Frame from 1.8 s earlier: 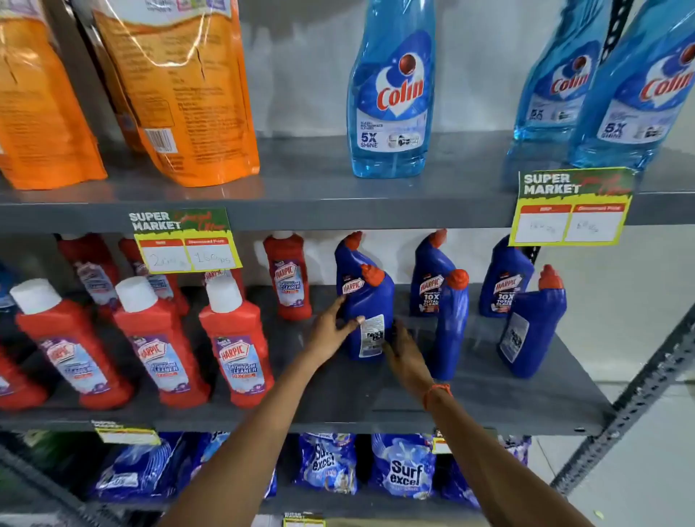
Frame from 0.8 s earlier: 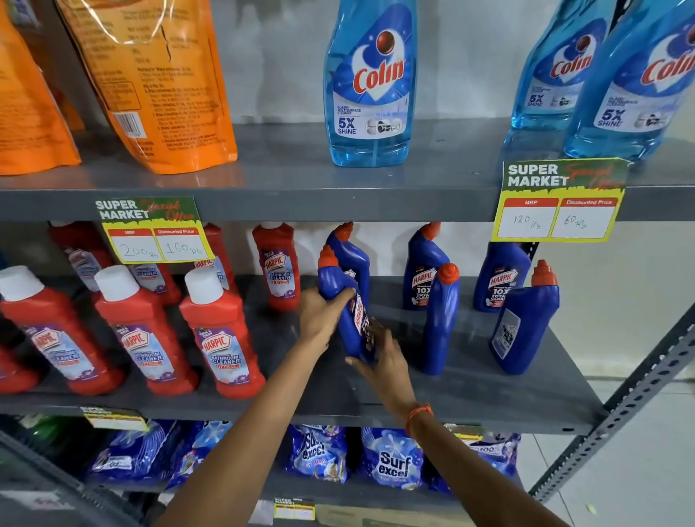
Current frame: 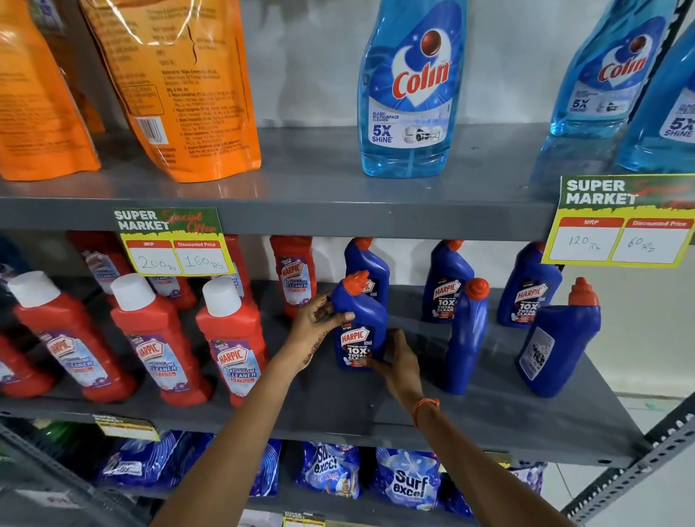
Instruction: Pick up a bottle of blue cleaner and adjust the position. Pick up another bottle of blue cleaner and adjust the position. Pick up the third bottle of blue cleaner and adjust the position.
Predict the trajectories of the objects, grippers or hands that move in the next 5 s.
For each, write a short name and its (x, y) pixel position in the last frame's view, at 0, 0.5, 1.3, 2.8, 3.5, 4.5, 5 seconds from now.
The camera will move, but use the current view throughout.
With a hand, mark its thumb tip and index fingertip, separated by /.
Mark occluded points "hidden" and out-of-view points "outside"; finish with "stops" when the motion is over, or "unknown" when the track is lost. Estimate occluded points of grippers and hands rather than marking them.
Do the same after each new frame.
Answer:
blue Harpic bottle with red cap: (466, 337) (466, 337) (463, 326) (449, 330) stops
blue Harpic bottle with red cap: (558, 341) (558, 341) (558, 341) (558, 341) (558, 341) (561, 324) (556, 332)
left hand: (351, 317)/(349, 296) (358, 321)/(328, 292) (494, 334)/(457, 328) (450, 330)/(445, 308) (536, 326)/(500, 274) (591, 307)/(563, 306) (565, 317)/(561, 301)
right hand: (361, 362)/(376, 340) (383, 353)/(384, 331) (476, 371)/(470, 345) (453, 373)/(463, 345) (542, 349)/(552, 325) (543, 370)/(578, 346) (547, 371)/(563, 341)

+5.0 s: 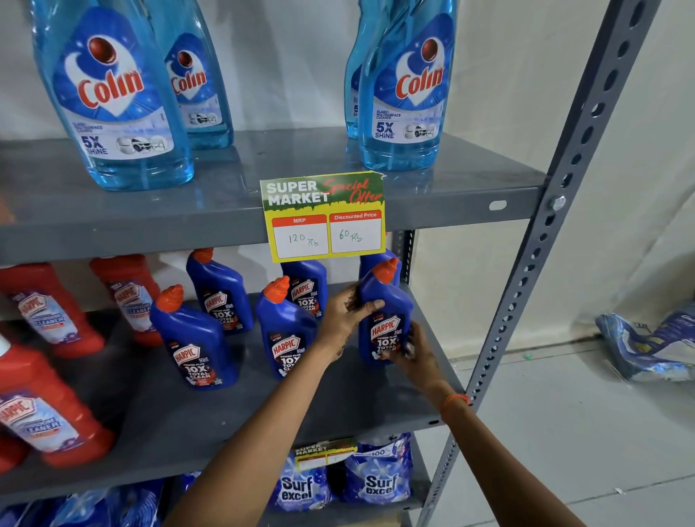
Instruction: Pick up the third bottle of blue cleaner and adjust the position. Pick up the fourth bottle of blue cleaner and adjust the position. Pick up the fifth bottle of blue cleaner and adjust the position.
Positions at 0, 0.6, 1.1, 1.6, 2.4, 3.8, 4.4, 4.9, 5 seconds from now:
blue Harpic bottle with red cap: (195, 341) (195, 341) (195, 341) (195, 341) (195, 341) (195, 341) (194, 338) (209, 343) (208, 353)
blue Harpic bottle with red cap: (286, 330) (286, 330) (286, 330) (286, 330) (286, 330) (305, 373) stops
blue Harpic bottle with red cap: (386, 315) (381, 318) (388, 326) (414, 357) stops
left hand: (381, 302)/(378, 288) (383, 333)/(369, 307) (381, 348)/(373, 340) (405, 378)/(396, 367) (284, 345)/(243, 315) (291, 387)/(277, 360) (174, 345)/(153, 324) (177, 357)/(182, 347) (175, 367)/(181, 358)
right hand: (386, 352)/(399, 322) (402, 340)/(399, 320) (407, 345)/(405, 335) (434, 373)/(429, 360) (322, 337)/(330, 312) (334, 371)/(344, 349) (203, 339)/(206, 321) (209, 362)/(223, 345) (208, 374)/(221, 357)

